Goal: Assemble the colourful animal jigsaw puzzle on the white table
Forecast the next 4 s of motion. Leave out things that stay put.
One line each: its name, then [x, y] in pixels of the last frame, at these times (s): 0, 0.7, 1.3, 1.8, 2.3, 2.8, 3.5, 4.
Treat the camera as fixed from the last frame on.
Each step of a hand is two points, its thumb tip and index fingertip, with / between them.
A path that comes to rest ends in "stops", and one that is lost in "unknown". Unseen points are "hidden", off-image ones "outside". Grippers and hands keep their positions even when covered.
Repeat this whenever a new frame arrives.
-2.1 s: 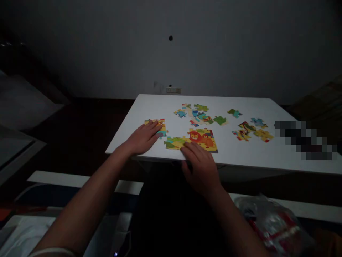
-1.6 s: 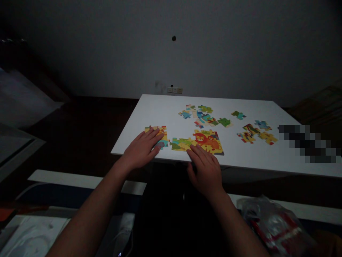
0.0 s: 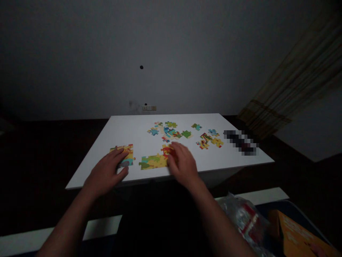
teal and yellow corner piece with red plant: [177, 135] [176, 133] [131, 165] [126, 173] [124, 176] [121, 175] [119, 175] [120, 171]
left hand: [127, 166]/[128, 153] [129, 163]/[126, 153] [109, 161]/[119, 153] [113, 165]/[124, 156] [119, 163]/[129, 159] [118, 161]/[126, 157] [117, 160]/[125, 155] [122, 160]/[123, 155]
right hand: [171, 156]/[167, 146] [174, 132]/[176, 131] [128, 165]/[126, 160] [127, 172]/[125, 168] [128, 180]/[121, 178] [124, 184]/[119, 177] [123, 184]/[120, 180] [126, 179]/[124, 171]

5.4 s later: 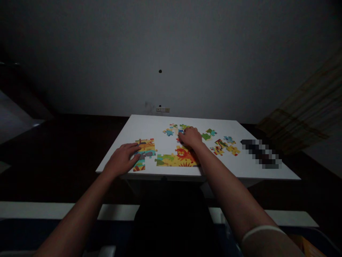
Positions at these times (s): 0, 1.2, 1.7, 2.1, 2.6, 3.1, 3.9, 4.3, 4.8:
yellow and teal piece with dark figure: [186, 128] [186, 128] [186, 128] [185, 127] [188, 121] [187, 122] [184, 126] stops
right hand: [181, 133]/[184, 133] [184, 131]/[180, 132] [201, 122]/[198, 122] [186, 129]/[188, 128] [192, 124]/[191, 127] [190, 123]/[188, 122] [186, 127]/[191, 128] [185, 127]/[187, 122] [183, 127]/[183, 121]

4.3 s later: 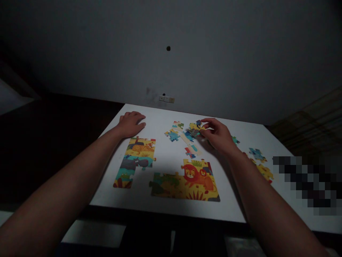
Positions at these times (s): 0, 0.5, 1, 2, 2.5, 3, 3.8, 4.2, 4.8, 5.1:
yellow and teal piece with dark figure: [196, 128] [196, 129] [175, 145] [159, 155] [159, 157] stops
left hand: [144, 123]/[144, 117] [144, 123]/[144, 117] [153, 141]/[153, 124] [156, 141]/[154, 123] [152, 137]/[151, 123] [151, 128]/[148, 121] stops
right hand: [198, 131]/[200, 123] [195, 132]/[195, 121] [178, 144]/[179, 139] [161, 159]/[158, 154] [157, 159]/[156, 156] [157, 159]/[154, 155] [160, 159]/[155, 157] [158, 158]/[154, 153] [159, 157]/[154, 154] [201, 147]/[188, 142]

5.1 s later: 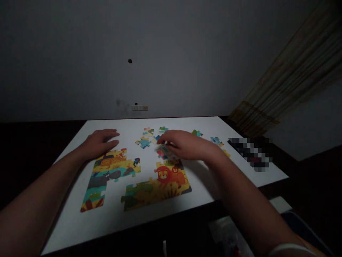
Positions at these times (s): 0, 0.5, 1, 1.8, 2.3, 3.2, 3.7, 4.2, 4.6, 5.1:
yellow and red puzzle piece: [207, 159] [207, 159] [204, 155] [141, 155] [135, 152] [136, 155] [131, 154] stops
right hand: [169, 148]/[157, 147] [213, 165]/[198, 156] [212, 160]/[203, 161] [146, 156]/[143, 145] [135, 155]/[136, 146] [135, 155]/[134, 156] [134, 157]/[127, 156] [130, 161]/[128, 164] [131, 165]/[132, 170] [138, 160]/[129, 159]

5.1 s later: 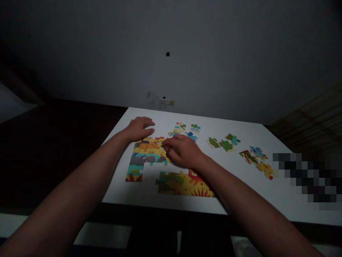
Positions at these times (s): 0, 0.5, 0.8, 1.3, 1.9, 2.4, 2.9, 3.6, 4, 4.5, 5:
left hand: [153, 130]/[154, 126] [154, 130]/[155, 126] [154, 130]/[155, 125] [156, 137]/[155, 126] [156, 136]/[155, 125] [156, 136]/[154, 125] [155, 136]/[154, 125] [154, 134]/[151, 125] [152, 129]/[150, 123] stops
right hand: [170, 149]/[161, 146] [170, 149]/[161, 146] [166, 149]/[158, 145] [167, 148]/[160, 148] [166, 148]/[157, 149] [166, 147]/[157, 145] [165, 147]/[156, 144] [172, 144]/[160, 140] [177, 137]/[167, 136] [173, 160]/[169, 160] [228, 137]/[233, 135]

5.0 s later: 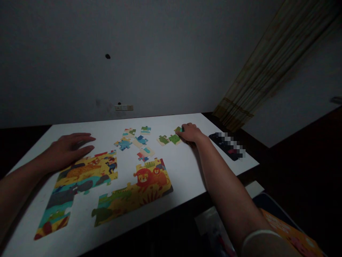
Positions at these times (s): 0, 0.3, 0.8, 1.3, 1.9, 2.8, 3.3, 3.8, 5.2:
green and teal puzzle piece: [180, 131] [180, 130] [177, 129] [170, 129] [173, 129] [170, 128] [170, 128] [174, 124] [167, 133]
right hand: [177, 132]/[182, 129] [178, 132]/[180, 128] [177, 132]/[176, 122] [170, 130]/[166, 128] [172, 128]/[171, 126] [170, 131]/[172, 123] [172, 129]/[171, 124] [171, 129]/[174, 120] [166, 130]/[167, 128]

